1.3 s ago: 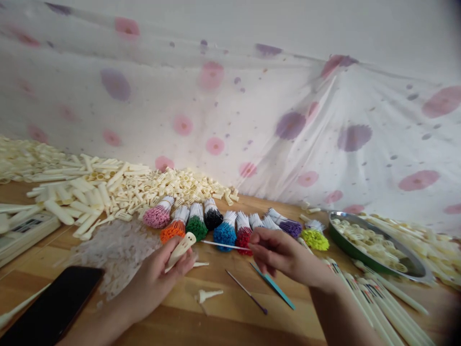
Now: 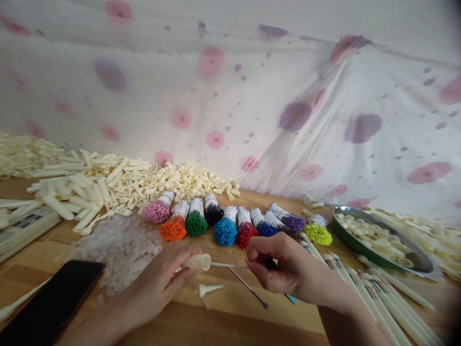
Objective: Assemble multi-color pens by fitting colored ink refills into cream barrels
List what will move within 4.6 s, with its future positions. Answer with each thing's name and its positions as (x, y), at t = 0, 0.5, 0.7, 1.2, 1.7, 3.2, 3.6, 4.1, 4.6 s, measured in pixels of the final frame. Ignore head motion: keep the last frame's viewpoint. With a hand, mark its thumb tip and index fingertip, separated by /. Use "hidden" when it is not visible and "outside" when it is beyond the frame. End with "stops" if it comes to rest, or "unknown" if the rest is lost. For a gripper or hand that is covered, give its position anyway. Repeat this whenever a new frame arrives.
cream pen barrel: (190, 262) (192, 266) (194, 269) (196, 271) (195, 272) (192, 261) (193, 262) (194, 265) (196, 269)
pink ink refill: (230, 266) (226, 269) (226, 276) (227, 275) (231, 271) hidden hidden hidden hidden
left hand: (193, 266)/(206, 258) (193, 270)/(205, 261) (196, 272)/(209, 263) (195, 272)/(212, 259) (193, 276)/(213, 260) (193, 266)/(208, 253) (194, 268)/(210, 252) (195, 272)/(213, 254) (198, 274)/(210, 270)
right hand: (258, 269)/(268, 274) (249, 272)/(260, 276) (254, 278)/(265, 281) (256, 280)/(265, 283) (255, 270)/(271, 278) (218, 262)/(209, 259) (219, 265)/(206, 262) (219, 267)/(206, 272) (216, 269)/(210, 280)

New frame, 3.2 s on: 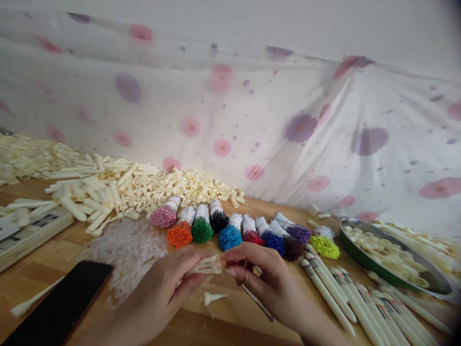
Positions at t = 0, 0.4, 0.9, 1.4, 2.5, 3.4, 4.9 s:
cream pen barrel: (200, 267) (201, 267) (202, 271) (204, 275) (205, 275) (204, 273) (215, 296)
teal tweezers: hidden hidden hidden hidden hidden (266, 277) (254, 313)
left hand: (201, 272)/(216, 260) (201, 274)/(217, 259) (203, 278)/(221, 261) (205, 280)/(217, 277) (201, 278)/(212, 271) (205, 281)/(214, 263) (213, 298)/(224, 291)
right hand: (226, 269)/(218, 266) (227, 272)/(214, 269) (228, 274)/(215, 278) (224, 276)/(218, 287) (221, 276)/(211, 284) (276, 281)/(276, 286) (264, 317)/(253, 320)

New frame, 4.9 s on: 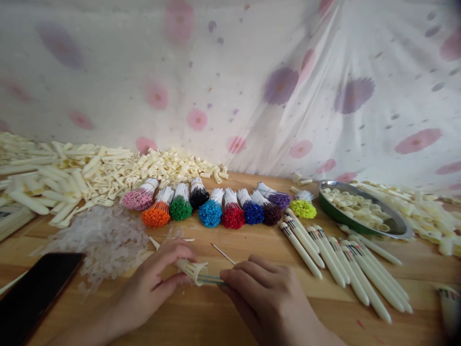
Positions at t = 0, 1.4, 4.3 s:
cream pen barrel: (187, 268) (191, 272) (140, 243)
left hand: (186, 270)/(196, 262) (193, 273)/(207, 258) (150, 218)/(150, 220)

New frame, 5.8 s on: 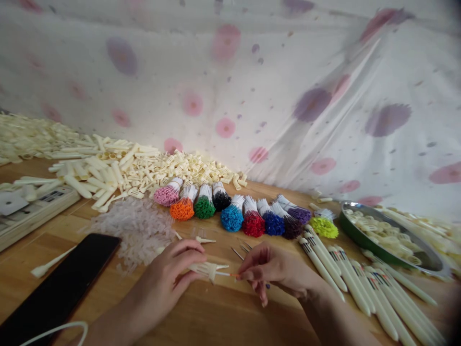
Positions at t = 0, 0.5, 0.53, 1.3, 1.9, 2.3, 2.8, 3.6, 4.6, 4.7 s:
cream pen barrel: (197, 268) (197, 268) (197, 268) (199, 270) (198, 267) (199, 269) (202, 273) (199, 268) (208, 266) (208, 264)
left hand: (192, 267)/(206, 264) (195, 267)/(207, 262) (195, 268)/(207, 262) (194, 270)/(209, 262) (192, 266)/(208, 259) (192, 267)/(209, 261) (190, 272)/(211, 265) (195, 269)/(210, 263) (199, 266)/(216, 260) (200, 264)/(216, 258)
right hand: (241, 279)/(237, 279) (241, 277)/(235, 279) (240, 277)/(235, 279) (223, 267)/(221, 274) (222, 271)/(214, 268) (219, 271)/(212, 271) (219, 270)/(206, 278) (217, 272)/(202, 273) (220, 268)/(210, 268) (220, 266)/(212, 265)

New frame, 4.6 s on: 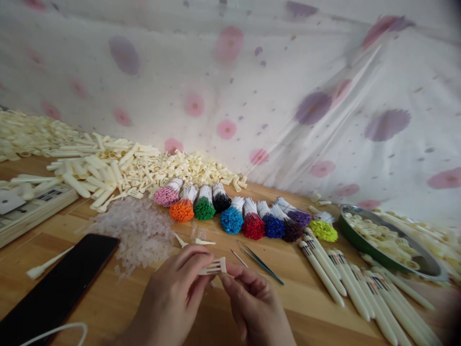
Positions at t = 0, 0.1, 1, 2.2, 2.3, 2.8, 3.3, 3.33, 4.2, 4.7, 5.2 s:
cream pen barrel: (208, 269) (208, 267) (209, 268) (202, 272) (202, 271) (174, 248) (168, 253) (169, 253) (194, 221) (210, 236) (216, 244)
green ink refill: hidden hidden hidden hidden hidden hidden hidden hidden (229, 218) (251, 241) (247, 245)
left hand: (199, 269)/(216, 263) (200, 267)/(217, 261) (205, 268)/(215, 263) (206, 274)/(210, 272) (208, 273)/(208, 271) (189, 238)/(181, 241) (182, 235)/(176, 240) (183, 236)/(177, 241) (209, 217)/(201, 221) (209, 238)/(215, 234) (214, 245)/(222, 240)
right hand: (221, 271)/(210, 271) (221, 270)/(212, 268) (219, 265)/(208, 273) (230, 278)/(215, 266) (228, 276)/(216, 265) (224, 217)/(228, 228) (203, 208)/(206, 204) (204, 208)/(206, 204) (242, 230)/(256, 239) (275, 244)/(288, 250) (266, 247)/(276, 251)

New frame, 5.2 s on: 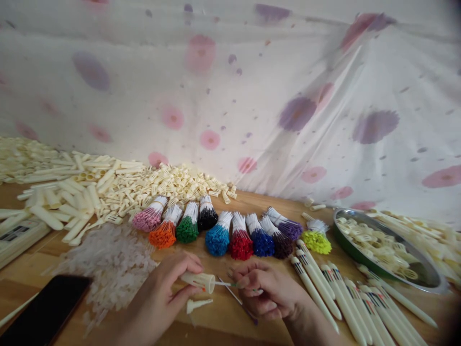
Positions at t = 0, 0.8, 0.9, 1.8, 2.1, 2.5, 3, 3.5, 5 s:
cream pen barrel: (194, 281) (195, 282) (195, 282) (197, 290) (198, 289) (192, 285) (173, 263) (175, 255) (191, 273)
green ink refill: (225, 284) (212, 283) (211, 283) (204, 289) (204, 290) (201, 284) hidden hidden hidden
black ink refill: hidden hidden hidden hidden hidden hidden hidden (214, 211) (222, 279)
left hand: (193, 281)/(201, 276) (198, 286)/(201, 281) (198, 285)/(201, 280) (196, 295)/(201, 291) (197, 294)/(201, 291) (199, 286)/(197, 286) (190, 250)/(183, 257) (189, 250)/(184, 256) (186, 271)/(194, 271)
right hand: (244, 288)/(257, 289) (226, 280)/(225, 286) (225, 283)/(219, 285) (216, 292)/(207, 303) (214, 309)/(205, 309) (217, 289)/(209, 282) (219, 218)/(219, 222) (212, 217)/(215, 212) (236, 278)/(253, 294)

